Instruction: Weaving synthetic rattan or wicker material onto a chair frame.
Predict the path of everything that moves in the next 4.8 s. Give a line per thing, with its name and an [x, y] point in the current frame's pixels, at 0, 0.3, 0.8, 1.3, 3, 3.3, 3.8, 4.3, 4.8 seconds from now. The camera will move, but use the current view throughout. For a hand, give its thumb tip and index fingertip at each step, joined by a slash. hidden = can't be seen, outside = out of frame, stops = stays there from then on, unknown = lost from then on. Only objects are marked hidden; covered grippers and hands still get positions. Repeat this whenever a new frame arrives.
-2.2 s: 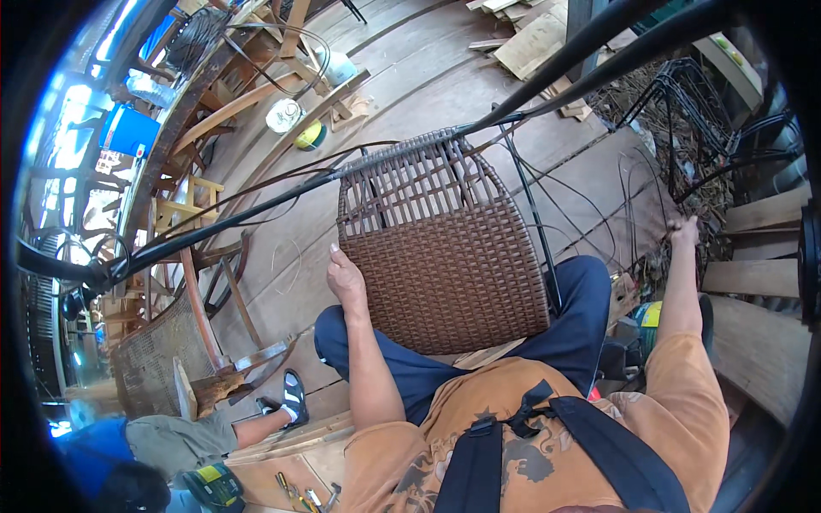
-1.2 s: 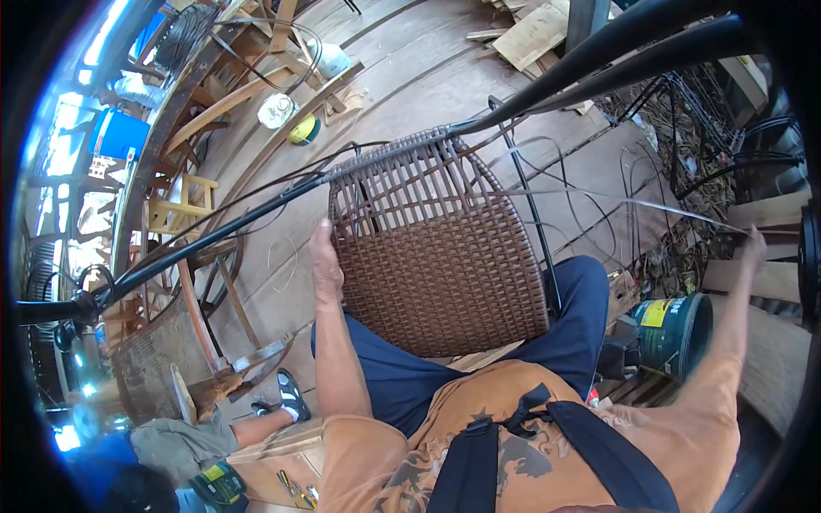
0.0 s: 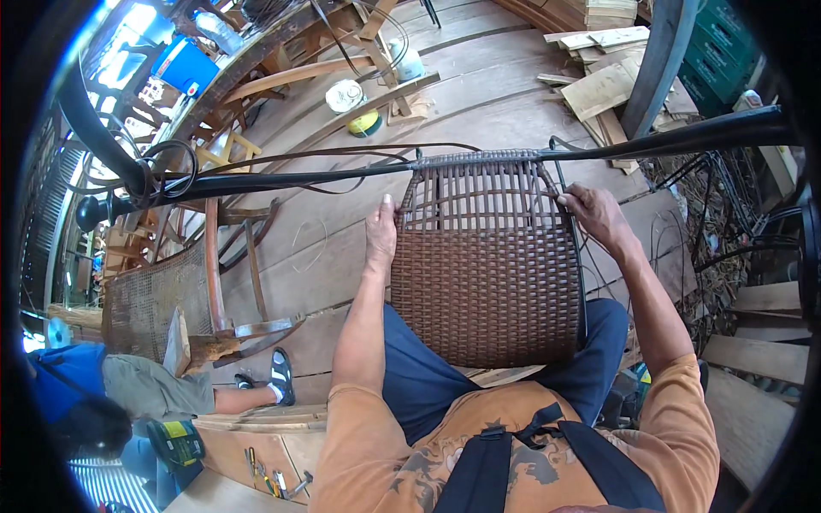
black metal chair frame with woven seat: [485, 237] [472, 234] [483, 232] [483, 232] [506, 234] [522, 245] [520, 250] [440, 267] [426, 274]
long brown rattan strand: [485, 195] [495, 191] [440, 224] [399, 231] [606, 248] [519, 207] [546, 245] [566, 275] [602, 258]
left hand: [390, 196]/[406, 215] [387, 188]/[403, 210] [367, 227]/[369, 237] [369, 220]/[374, 230] [400, 199]/[410, 203] [411, 199]/[412, 203] [426, 203]/[407, 191] [372, 198]/[360, 202] [380, 207]/[358, 207]
right hand: [565, 198]/[573, 201] [581, 205]/[588, 206] [504, 233]/[501, 223] [355, 268]/[352, 271] unknown

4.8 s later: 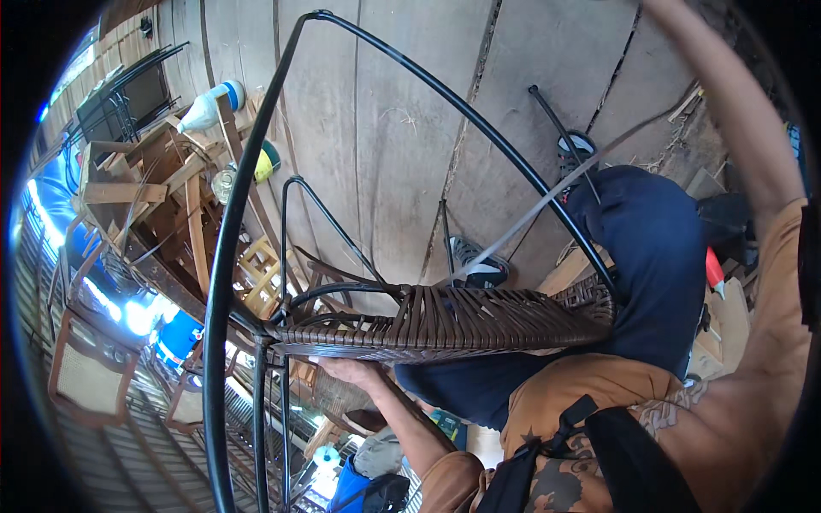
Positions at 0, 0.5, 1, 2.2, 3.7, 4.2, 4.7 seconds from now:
black metal chair frame with woven seat: [404, 323] [398, 331] [395, 313] [384, 344] stops
long brown rattan strand: [552, 195] [457, 251] [633, 133] outside [767, 370] [503, 98] [634, 92]
coiled brown rattan strand: [271, 392] [271, 392] [271, 392] [271, 392] [271, 392] [271, 392] [267, 439]
right hand: [628, 340]/[602, 308] [441, 176]/[428, 149] unknown

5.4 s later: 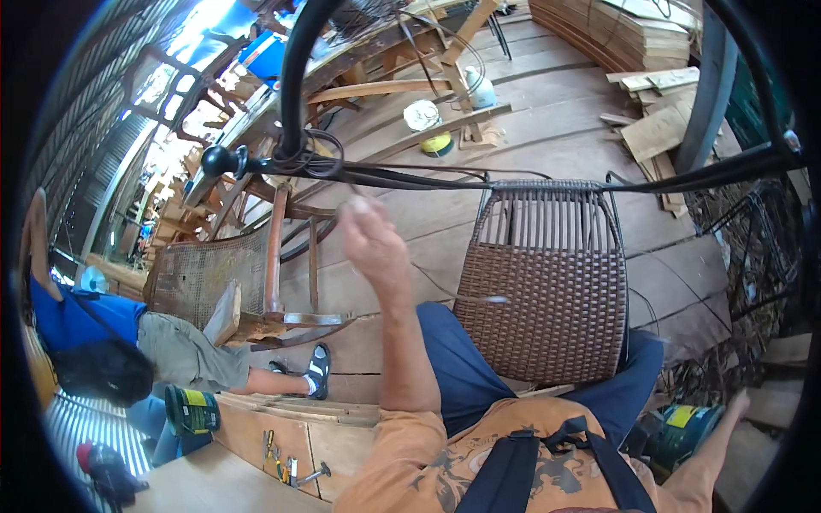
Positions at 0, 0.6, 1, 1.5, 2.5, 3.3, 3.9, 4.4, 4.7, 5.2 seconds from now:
black metal chair frame with woven seat: [545, 263] [545, 263] [545, 263] [545, 263] [519, 223] [540, 207] [541, 166] [557, 142] [549, 144] [511, 168]
coiled brown rattan strand: [327, 160] [355, 225] [408, 113] [455, 476] [573, 238] stops
left hand: [369, 199]/[377, 210] [365, 329]/[373, 336] [374, 303]/[361, 294] [228, 313]/[204, 250] [527, 370]/[508, 341] [484, 311]/[500, 302] [451, 217]/[459, 222] [423, 131]/[412, 146] [415, 113]/[404, 116] [543, 370]/[556, 322]
right hand: [742, 388]/[741, 397] [482, 195]/[480, 146] [510, 132]/[509, 136] [777, 269]/[797, 203] outside outside [659, 36]/[660, 39] [742, 83]/[732, 78] [757, 190]/[748, 170] [529, 363]/[582, 300]

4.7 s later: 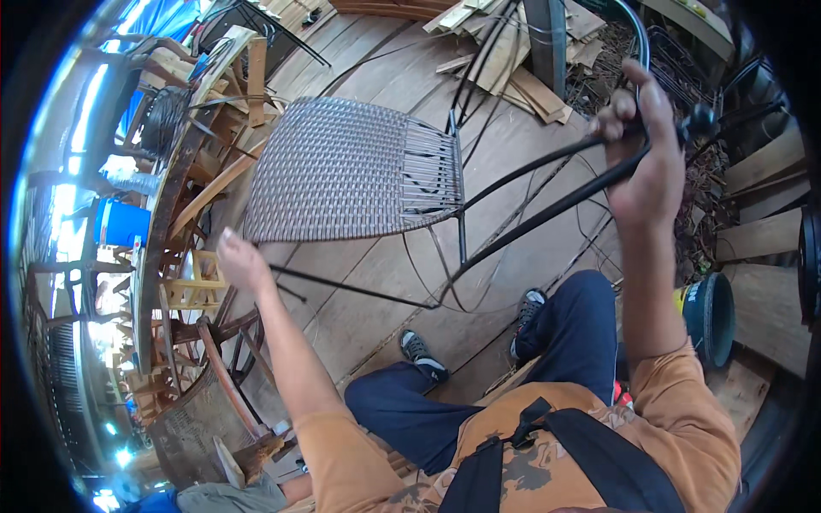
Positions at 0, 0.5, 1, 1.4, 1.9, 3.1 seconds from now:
black metal chair frame with woven seat: [366, 173] [332, 241] [327, 258] [334, 271] [329, 229] [347, 241]
left hand: [229, 235]/[227, 238] [438, 462]/[439, 399] [277, 494]/[287, 448] [248, 486]/[254, 453] [183, 400]/[194, 389] [397, 392]/[406, 385]
right hand: [648, 93]/[619, 67] [431, 448]/[443, 387] [566, 422]/[547, 398] [678, 394]/[527, 360] [425, 243]/[350, 260] [534, 337]/[428, 167]

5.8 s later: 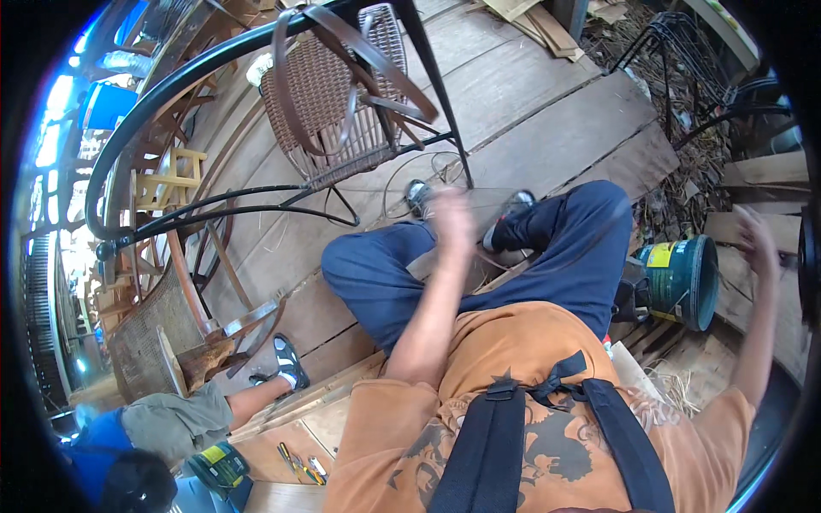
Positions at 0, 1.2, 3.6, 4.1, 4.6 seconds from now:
long brown rattan strand: [539, 192] [647, 268] [605, 220] hidden hidden
coiled brown rattan strand: [346, 77] [346, 77] [346, 77] [336, 89] [253, 222]
left hand: [456, 196]/[462, 207] [388, 192]/[396, 195] [606, 275]/[603, 276] [376, 137]/[324, 108] [234, 304]/[240, 305]
right hand: [746, 221]/[744, 223] [782, 221]/[774, 221] [637, 204]/[630, 204] [711, 246]/[717, 248] [453, 186]/[453, 163]

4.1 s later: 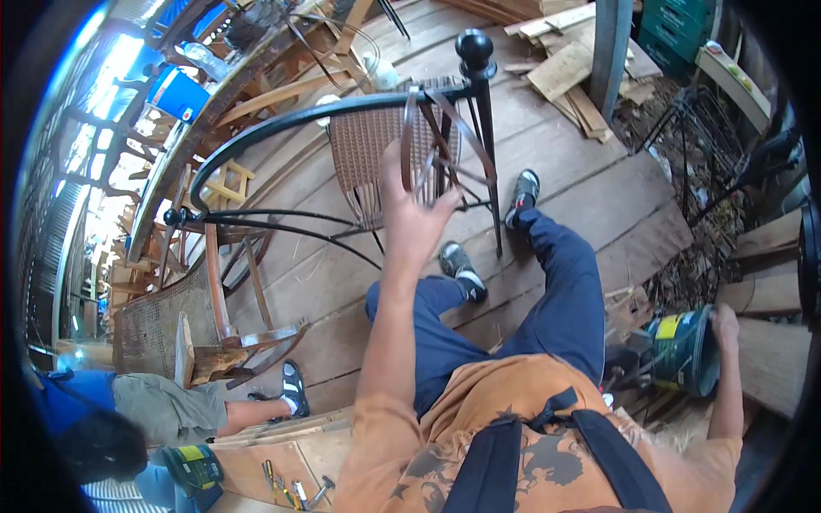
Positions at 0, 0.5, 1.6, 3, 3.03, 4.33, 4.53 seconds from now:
coiled brown rattan strand: [436, 144] [298, 244] [337, 304] [173, 149] [182, 105] [109, 311] [205, 295]
left hand: [435, 190]/[396, 156] [256, 317]/[261, 320] [219, 465]/[232, 464] unknown
right hand: [705, 306]/[712, 307] [484, 246]/[485, 225] [673, 294]/[677, 294] [131, 202]/[164, 195] [81, 217]/[121, 215] [330, 339]/[327, 327] [532, 215]/[515, 216]

